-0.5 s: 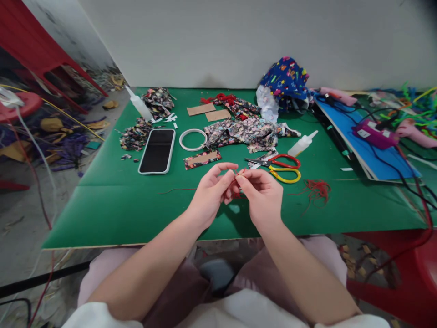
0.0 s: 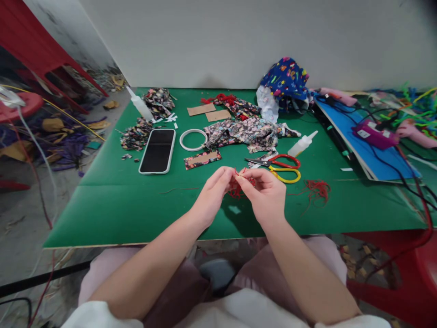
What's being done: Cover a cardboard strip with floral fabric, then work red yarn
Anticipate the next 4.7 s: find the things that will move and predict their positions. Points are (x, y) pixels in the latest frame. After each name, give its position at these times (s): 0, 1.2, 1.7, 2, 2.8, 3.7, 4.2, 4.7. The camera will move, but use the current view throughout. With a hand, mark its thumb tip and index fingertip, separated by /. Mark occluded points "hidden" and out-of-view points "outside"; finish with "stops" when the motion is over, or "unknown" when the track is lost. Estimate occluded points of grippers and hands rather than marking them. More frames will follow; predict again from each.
tangled red yarn bundle: (235, 185) (238, 183) (236, 184) (235, 187) (237, 186) (243, 184) (245, 184) (248, 182)
left hand: (232, 169)/(238, 178) (231, 169)/(231, 177) (229, 170)/(231, 176) (231, 175)/(233, 178) (235, 180)/(237, 186) (240, 184)/(241, 187) (241, 184)/(242, 188) (226, 168)/(227, 170)
right hand: (239, 178)/(241, 178) (253, 175)/(257, 176) (242, 180)/(245, 181) (239, 180)/(240, 181) (239, 184)/(242, 184) (248, 179)/(251, 179) (248, 178)/(255, 179) (255, 170)/(264, 171)

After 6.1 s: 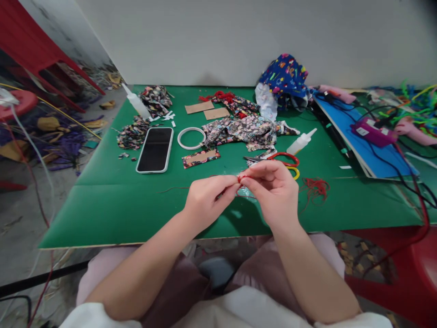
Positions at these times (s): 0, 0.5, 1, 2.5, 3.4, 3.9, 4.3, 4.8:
tangled red yarn bundle: (240, 182) (239, 185) (238, 186) (243, 193) (250, 186) (247, 190) (243, 190) (244, 187)
left hand: (236, 185)/(240, 187) (238, 182)/(238, 187) (238, 183)/(239, 186) (243, 190)/(242, 195) (242, 185)/(239, 187) (244, 186)/(241, 190) (235, 176)/(234, 177) (248, 183)/(247, 172)
right hand: (242, 181)/(253, 171) (241, 181)/(251, 170) (240, 181)/(248, 172) (244, 184)/(243, 187) (260, 180)/(271, 176) (255, 187)/(264, 183) (258, 184)/(267, 186) (246, 173)/(254, 173)

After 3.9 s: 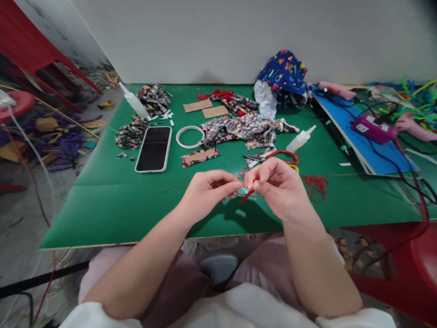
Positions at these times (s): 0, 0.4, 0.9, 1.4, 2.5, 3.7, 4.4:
tangled red yarn bundle: (246, 189) (242, 188) (243, 185) (244, 176) (246, 181) (252, 180) (241, 182)
left hand: (243, 185)/(240, 188) (234, 174)/(233, 175) (247, 182)/(246, 170) (238, 176)/(239, 181) (237, 191)/(240, 190) (236, 186)/(241, 188) (235, 184)/(240, 186)
right hand: (253, 185)/(263, 182) (256, 182)/(266, 184) (244, 171)/(253, 171) (250, 167)/(256, 163) (245, 189)/(243, 183) (261, 171)/(252, 164) (243, 182)/(240, 172)

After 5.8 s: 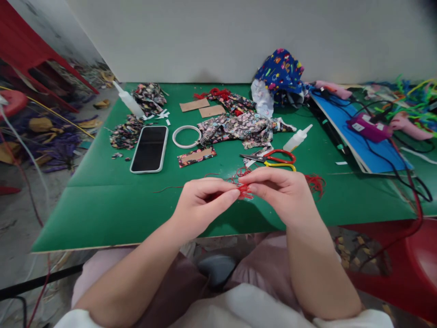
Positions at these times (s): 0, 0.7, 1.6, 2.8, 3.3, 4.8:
right hand: (245, 188)/(241, 181) (242, 197)/(238, 186) (249, 188)/(244, 190) (249, 183)/(247, 186) (249, 184)/(248, 187) (246, 187)/(241, 190)

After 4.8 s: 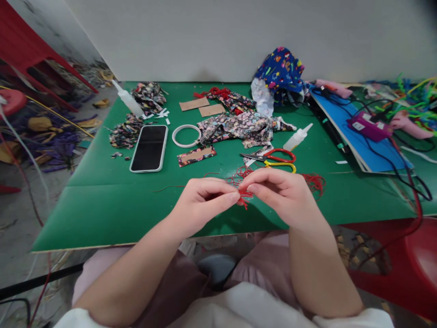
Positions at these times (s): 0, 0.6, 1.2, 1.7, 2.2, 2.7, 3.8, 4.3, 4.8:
tangled red yarn bundle: (242, 191) (243, 191) (242, 186) (240, 184) (241, 184) (241, 185) (236, 180) stops
left hand: (239, 196)/(243, 203) (238, 195)/(242, 202) (235, 190)/(238, 198) (233, 191)/(236, 197) (233, 191)/(237, 195) (234, 191)/(238, 196) (227, 185)/(234, 185) stops
right hand: (245, 186)/(240, 189) (246, 186)/(242, 189) (252, 178)/(246, 182) (253, 180)/(248, 187) (249, 181)/(245, 185) (248, 182)/(243, 187) (228, 189)/(230, 176) (254, 168)/(248, 172) (247, 172)/(240, 175)

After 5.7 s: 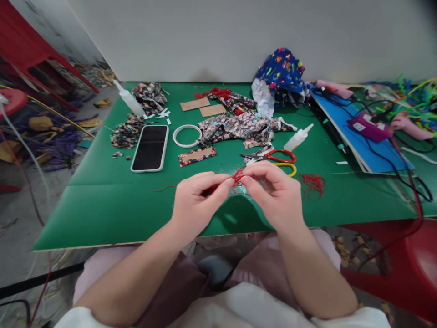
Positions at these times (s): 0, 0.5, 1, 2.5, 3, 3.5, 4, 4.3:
right hand: (243, 178)/(241, 181) (239, 181)/(237, 178) (241, 180)/(239, 181) (249, 175)/(245, 178) (245, 178)/(242, 181) (228, 186)/(234, 189) (239, 178)/(238, 179) (251, 169)/(242, 172)

